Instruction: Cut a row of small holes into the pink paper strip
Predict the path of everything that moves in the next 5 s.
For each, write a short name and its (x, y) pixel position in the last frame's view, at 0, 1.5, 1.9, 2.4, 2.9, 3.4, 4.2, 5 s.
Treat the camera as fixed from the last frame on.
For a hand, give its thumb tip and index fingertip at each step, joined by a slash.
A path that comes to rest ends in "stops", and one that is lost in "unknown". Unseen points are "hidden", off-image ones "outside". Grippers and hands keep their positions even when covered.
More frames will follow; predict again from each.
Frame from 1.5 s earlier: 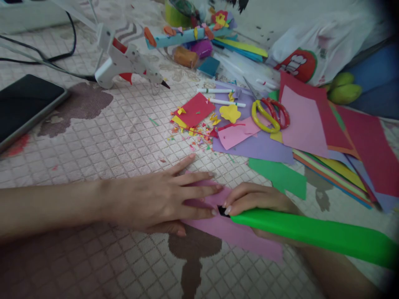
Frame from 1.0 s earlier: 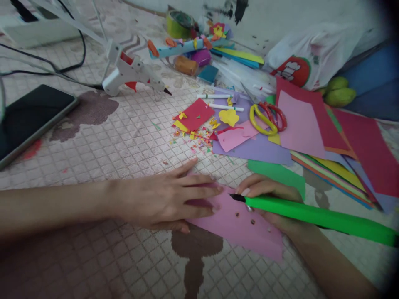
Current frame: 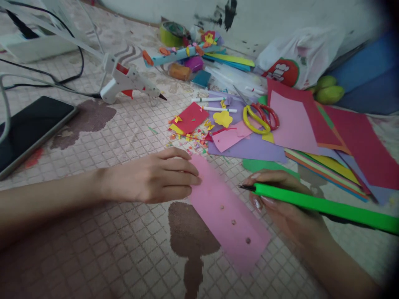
pink paper strip with small holes: (221, 207) (212, 213) (212, 213) (212, 213) (213, 213) (212, 212) (211, 214) (209, 203)
green and black utility knife: (314, 204) (276, 209) (274, 210) (280, 209) (278, 212) (283, 207) (301, 186) (303, 186)
left hand: (188, 193)/(190, 199) (192, 267)/(213, 244) (193, 264)/(213, 244) (191, 263)/(213, 244) (191, 260)/(214, 245) (191, 259)/(214, 242) (207, 220)/(213, 212) outside/(204, 292)
right hand: (259, 192)/(256, 181) (220, 193)/(212, 189) (220, 191)/(209, 190) (224, 193)/(216, 187) (221, 192)/(211, 189) (226, 188)/(220, 185) (251, 172)/(251, 163) (252, 173)/(252, 163)

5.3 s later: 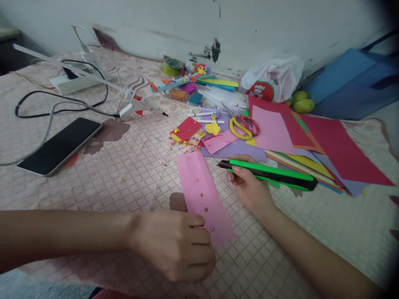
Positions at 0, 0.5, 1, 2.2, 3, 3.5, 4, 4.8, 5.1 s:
pink paper strip with small holes: (203, 196) (177, 190) (179, 183) (174, 189) stops
green and black utility knife: (266, 174) (261, 179) (259, 186) (225, 178) (226, 183) (225, 183) (224, 187) (226, 188) (228, 188)
left hand: (206, 268)/(203, 263) (131, 203)/(152, 204) (192, 237)/(205, 207) (172, 204)/(181, 201) stops
right hand: (232, 167)/(231, 160) (226, 174)/(224, 166) (220, 179)/(216, 171) (195, 174)/(186, 171) stops

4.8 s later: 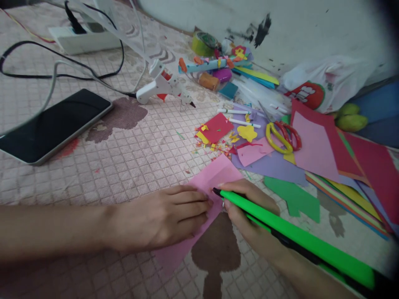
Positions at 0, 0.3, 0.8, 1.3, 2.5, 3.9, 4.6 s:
green and black utility knife: (291, 235) (295, 238) (291, 235) (292, 232) (294, 228) (301, 200) (317, 204)
left hand: (200, 233)/(205, 225) (199, 232)/(205, 224) (199, 232)/(205, 225) (199, 233)/(205, 225) (200, 233)/(205, 225) (211, 170)/(211, 176) (219, 142)/(219, 142)
right hand: (228, 197)/(221, 191) (230, 197)/(223, 191) (229, 197)/(221, 191) (231, 196)/(223, 190) (233, 197)/(226, 191) (252, 185)/(251, 176) (264, 184)/(263, 175)

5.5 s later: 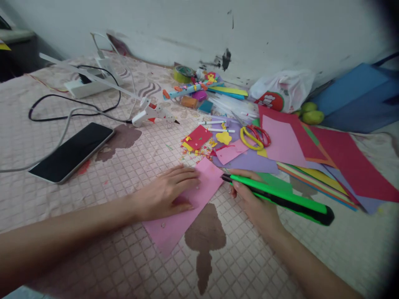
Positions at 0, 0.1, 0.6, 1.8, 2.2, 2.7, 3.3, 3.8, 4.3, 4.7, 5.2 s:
pink paper strip with small holes: (185, 202) (186, 202) (185, 201) (186, 214) (181, 218) stops
green and black utility knife: (274, 194) (276, 197) (289, 203) (287, 216) (274, 223) (271, 211) (258, 218) (255, 218) stops
left hand: (195, 207)/(204, 185) (194, 208)/(204, 186) (186, 186)/(197, 174) (185, 230)/(208, 206) (199, 235)/(208, 223) (201, 239)/(209, 223) (200, 225)/(207, 214) stops
right hand: (235, 181)/(230, 173) (236, 184)/(232, 175) (251, 182)/(246, 173) (241, 196)/(236, 186) (228, 199)/(221, 193) (234, 196)/(227, 186) (230, 200)/(221, 195) (228, 201)/(219, 195) stops

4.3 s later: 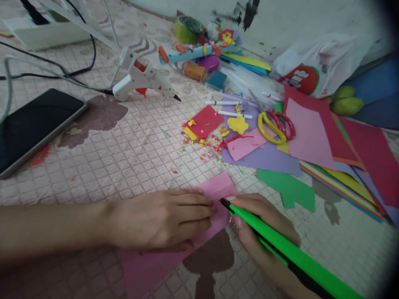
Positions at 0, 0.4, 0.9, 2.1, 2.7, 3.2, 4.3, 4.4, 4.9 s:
green and black utility knife: (288, 251) (286, 249) (284, 251) (289, 252) (292, 253) (292, 252) (292, 252) (292, 252) (334, 244)
left hand: (203, 248)/(213, 228) (202, 248)/(212, 227) (201, 249)/(212, 227) (201, 248)/(212, 226) (200, 248)/(213, 227) (200, 247)/(213, 227) (200, 248)/(212, 228) (200, 247)/(213, 227) (197, 240)/(207, 223)
right hand: (241, 213)/(230, 204) (240, 212)/(230, 204) (238, 215)/(227, 205) (239, 211)/(228, 204) (240, 212)/(230, 205) (240, 213)/(229, 205) (241, 213)/(230, 206) (239, 213)/(229, 206) (270, 204)/(264, 192)

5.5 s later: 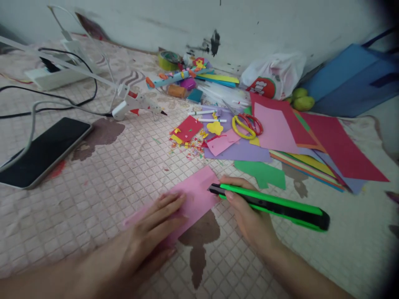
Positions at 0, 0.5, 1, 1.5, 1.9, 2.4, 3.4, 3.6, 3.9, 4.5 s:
pink paper strip with small holes: (173, 212) (181, 214) (197, 211) (202, 213) (207, 225) (210, 231) (210, 229) stops
green and black utility knife: (267, 204) (284, 195) (290, 195) (270, 191) (266, 186) (257, 182) (251, 201) (249, 199) (248, 194) (243, 189)
left hand: (165, 249)/(186, 220) (177, 231)/(201, 224) (207, 228)/(217, 207) (199, 255)/(214, 227) (212, 256)/(220, 236) (210, 284)/(230, 261) (210, 272)/(224, 243) (209, 273)/(224, 242) (209, 275)/(225, 243) (208, 276)/(224, 241)
right hand: (226, 190)/(222, 181) (249, 183)/(246, 176) (249, 180)/(247, 173) (233, 182)/(229, 175) (230, 180)/(226, 173) (220, 177)/(216, 168) (208, 198)/(202, 194) (207, 197)/(200, 194) stops

